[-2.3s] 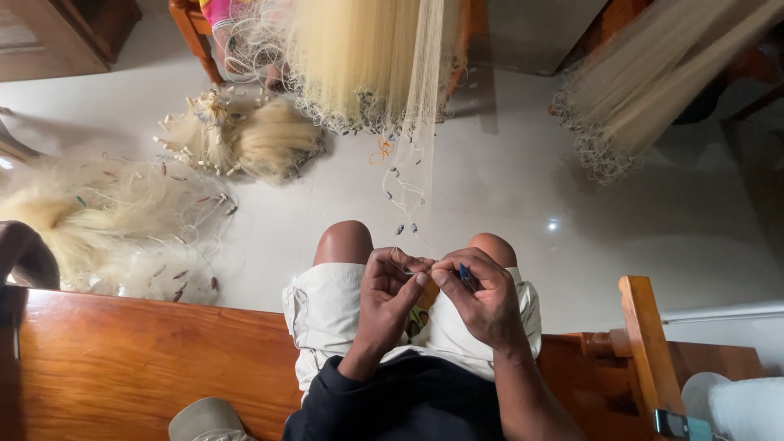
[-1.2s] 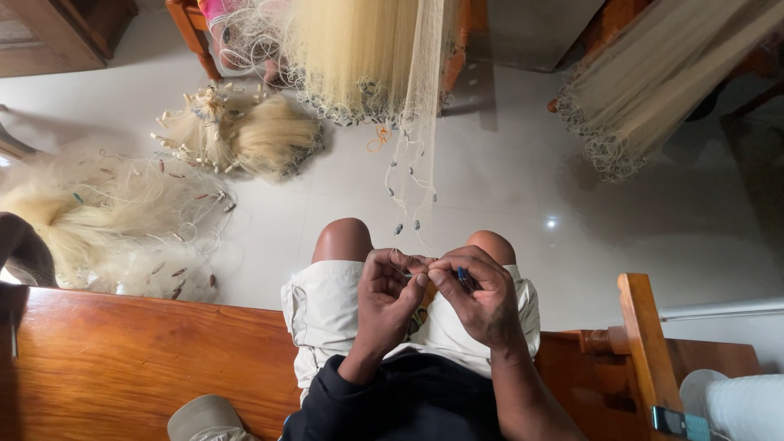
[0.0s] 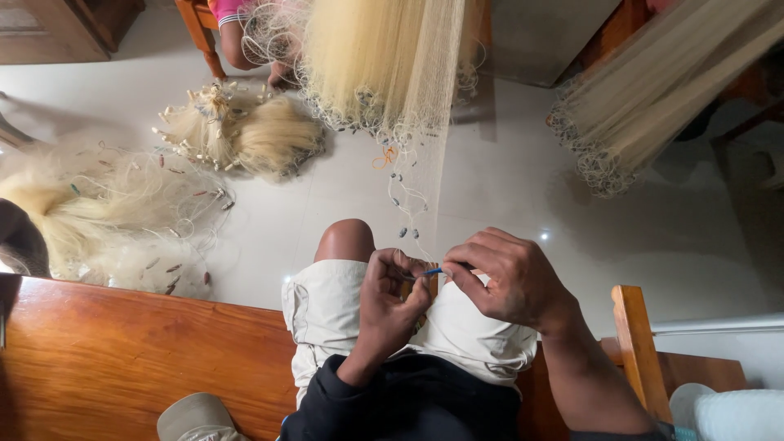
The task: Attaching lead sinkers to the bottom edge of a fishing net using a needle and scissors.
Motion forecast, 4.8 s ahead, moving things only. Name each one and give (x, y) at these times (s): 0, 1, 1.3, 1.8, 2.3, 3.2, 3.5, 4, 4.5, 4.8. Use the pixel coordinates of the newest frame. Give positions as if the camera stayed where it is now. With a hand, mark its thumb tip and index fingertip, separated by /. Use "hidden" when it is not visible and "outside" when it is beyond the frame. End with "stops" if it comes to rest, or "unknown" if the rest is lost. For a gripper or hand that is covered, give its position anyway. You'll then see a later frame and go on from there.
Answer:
blue netting needle: (437, 271) (429, 335) (445, 275) (469, 280) (523, 325) (451, 299) (475, 323) (445, 324) (443, 256) (440, 255)
fishing net with lead sinkers: (424, 132) (420, 121) (424, 119) (429, 126) (425, 134) (429, 135) (414, 126) (421, 124) (416, 119) (416, 118)
left hand: (428, 279)/(414, 269) (421, 261)/(404, 254) (423, 262)/(405, 254) (432, 270)/(415, 261) (421, 277)/(407, 268) (430, 282)/(414, 272) (410, 265)/(403, 257) (411, 267)/(405, 261) (409, 254)/(404, 253) (410, 256)/(404, 253)
right hand: (442, 263)/(444, 265) (440, 334)/(429, 331) (452, 284)/(444, 275) (478, 286)/(474, 264) (533, 331)/(508, 312) (437, 290)/(447, 314) (452, 313)/(462, 337) (461, 323)/(434, 310) (455, 254)/(453, 252) (451, 253)/(451, 252)

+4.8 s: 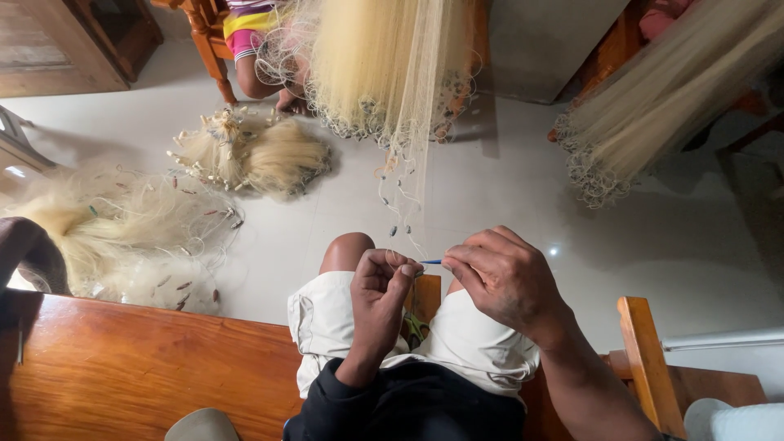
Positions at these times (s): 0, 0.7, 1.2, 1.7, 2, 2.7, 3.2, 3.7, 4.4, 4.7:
blue netting needle: (436, 262) (425, 272) (500, 242) (485, 341) (468, 359) (440, 301) (435, 276) (439, 272) (434, 290) (545, 264)
fishing net with lead sinkers: (412, 135) (428, 133) (424, 138) (424, 143) (423, 145) (419, 144) (412, 141) (416, 139) (435, 136) (427, 139)
left hand: (409, 264)/(403, 261) (423, 268)/(419, 259) (415, 268)/(408, 263) (418, 273)/(405, 271) (429, 274)/(408, 280) (412, 275)/(407, 281) (409, 269)/(402, 278) (413, 267)/(405, 274) (428, 266)/(423, 267) (415, 264)/(409, 265)
right hand: (447, 260)/(447, 259) (423, 278)/(417, 265) (503, 253)/(486, 238) (466, 345)/(460, 332) (443, 350)/(430, 345) (455, 298)/(449, 288) (447, 269)/(455, 275) (449, 267)/(455, 272) (445, 284)/(434, 277) (547, 278)/(538, 255)

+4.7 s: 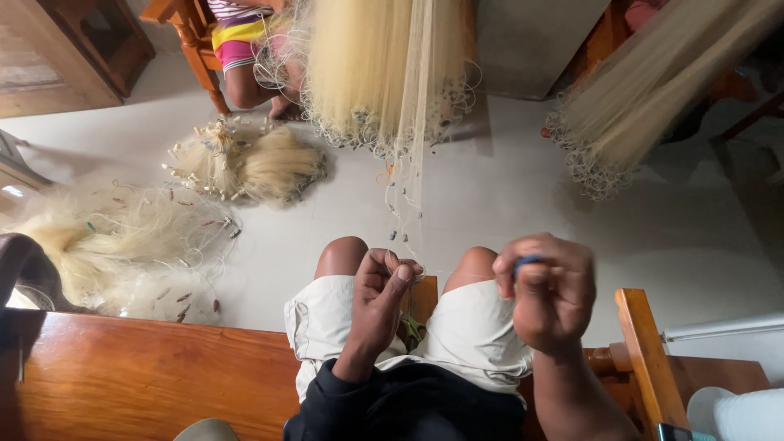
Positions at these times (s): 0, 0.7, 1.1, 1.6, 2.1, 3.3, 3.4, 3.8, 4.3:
blue netting needle: (528, 261) (439, 351) (456, 319) (431, 273) (431, 271) (440, 260) (443, 261) (441, 264) (423, 245)
fishing net with lead sinkers: (412, 142) (407, 145) (402, 143) (401, 145) (405, 141) (424, 137) (426, 138) (427, 139) (417, 132)
left hand: (405, 267)/(399, 267) (417, 270)/(394, 274) (401, 279)/(395, 268) (403, 282)/(393, 269) (409, 278)/(403, 267) (422, 252)/(415, 250) (423, 258)/(413, 255) (424, 269)/(411, 264) (415, 258)/(399, 260)
right hand: (530, 275)/(522, 253) (429, 349)/(420, 341) (447, 338)/(429, 314) (442, 269)/(437, 268) (436, 260)/(436, 265) (416, 281)/(417, 289) (417, 281)/(415, 291) (423, 282)/(415, 303) (443, 299)/(455, 280)

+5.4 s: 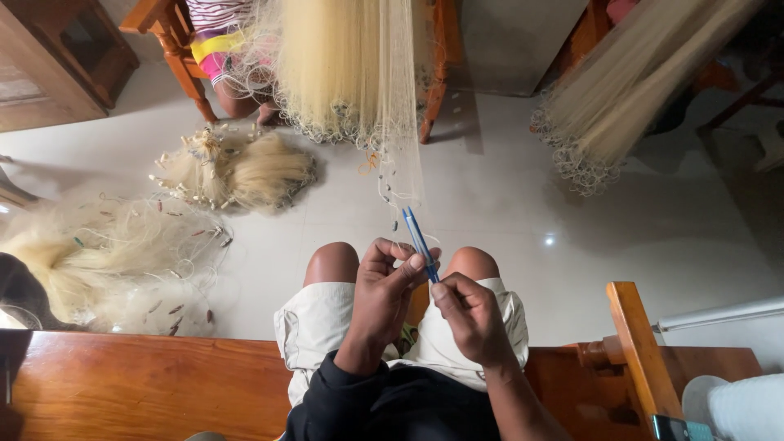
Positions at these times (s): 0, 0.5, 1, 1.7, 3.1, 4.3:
blue netting needle: (420, 245) (417, 245) (427, 246) (437, 251) (423, 248) (438, 293)
left hand: (419, 260)/(403, 261) (429, 273)/(408, 265) (431, 273)/(408, 272) (438, 278)/(417, 278) (422, 273)/(414, 272) (416, 259)/(408, 263)
right hand: (439, 289)/(441, 309) (439, 281)/(433, 294) (439, 290)/(446, 314) (444, 299)/(447, 320) (438, 294)/(447, 323) (452, 299)/(439, 325)

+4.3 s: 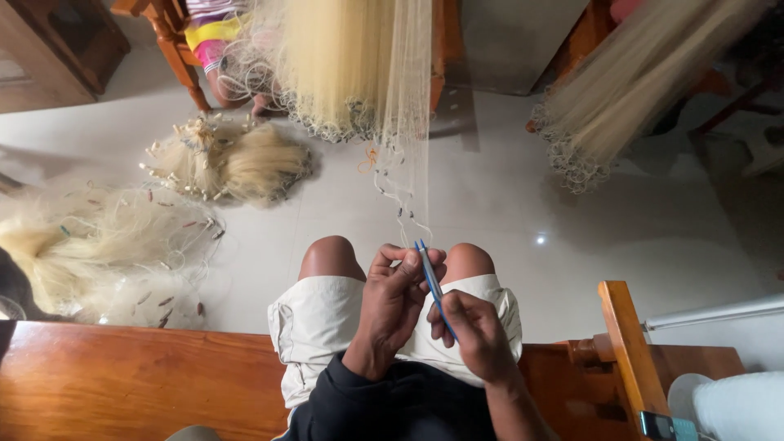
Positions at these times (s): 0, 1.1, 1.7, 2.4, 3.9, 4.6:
blue netting needle: (435, 288) (407, 371) (402, 389) (437, 223) (445, 257) (422, 238)
fishing net with lead sinkers: (405, 132) (383, 119) (392, 122) (408, 127) (393, 133) (401, 127)
left hand: (414, 253)/(406, 258) (380, 223)/(373, 225) (398, 239)/(389, 228) (429, 241)/(412, 245) (387, 242)/(394, 243) (402, 238)/(405, 240)
right hand: (450, 295)/(435, 321) (424, 407)/(391, 375) (411, 438)/(390, 424) (447, 223)/(452, 222) (459, 265)/(446, 254) (425, 240)/(417, 224)

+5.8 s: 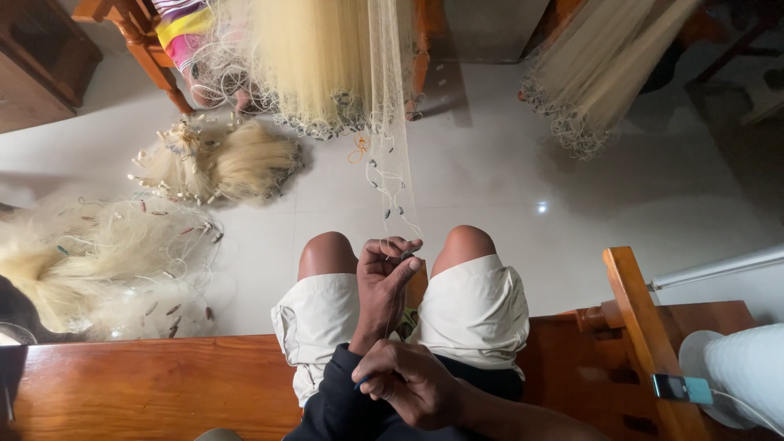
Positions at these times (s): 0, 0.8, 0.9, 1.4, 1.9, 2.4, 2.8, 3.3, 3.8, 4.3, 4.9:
blue netting needle: (365, 381) (369, 373) (386, 365) (417, 338) (410, 228) (418, 212) (390, 205) (461, 150) (542, 316) (418, 345) (459, 263)
fishing net with lead sinkers: (388, 129) (383, 127) (379, 126) (374, 120) (371, 115) (371, 100) (385, 97) (377, 102) (380, 112) (382, 115) (389, 103)
left hand: (415, 263)/(394, 258) (406, 259)/(385, 262) (404, 256)/(383, 263) (386, 242)/(381, 249) (377, 229)/(371, 237) (375, 209)/(379, 223) (386, 204)/(392, 213) (375, 207)/(380, 218) (406, 238)/(388, 241) (411, 246)/(394, 251) (402, 238)/(404, 238)
right hand: (367, 383)/(360, 378) (382, 381)/(369, 379) (393, 375)/(380, 372) (435, 332)/(412, 318) (423, 224)/(414, 219) (421, 211)/(414, 207) (405, 212)/(393, 196) (468, 159)/(469, 144) (528, 323)/(532, 305) (425, 353)/(401, 356) (468, 270)/(454, 258)

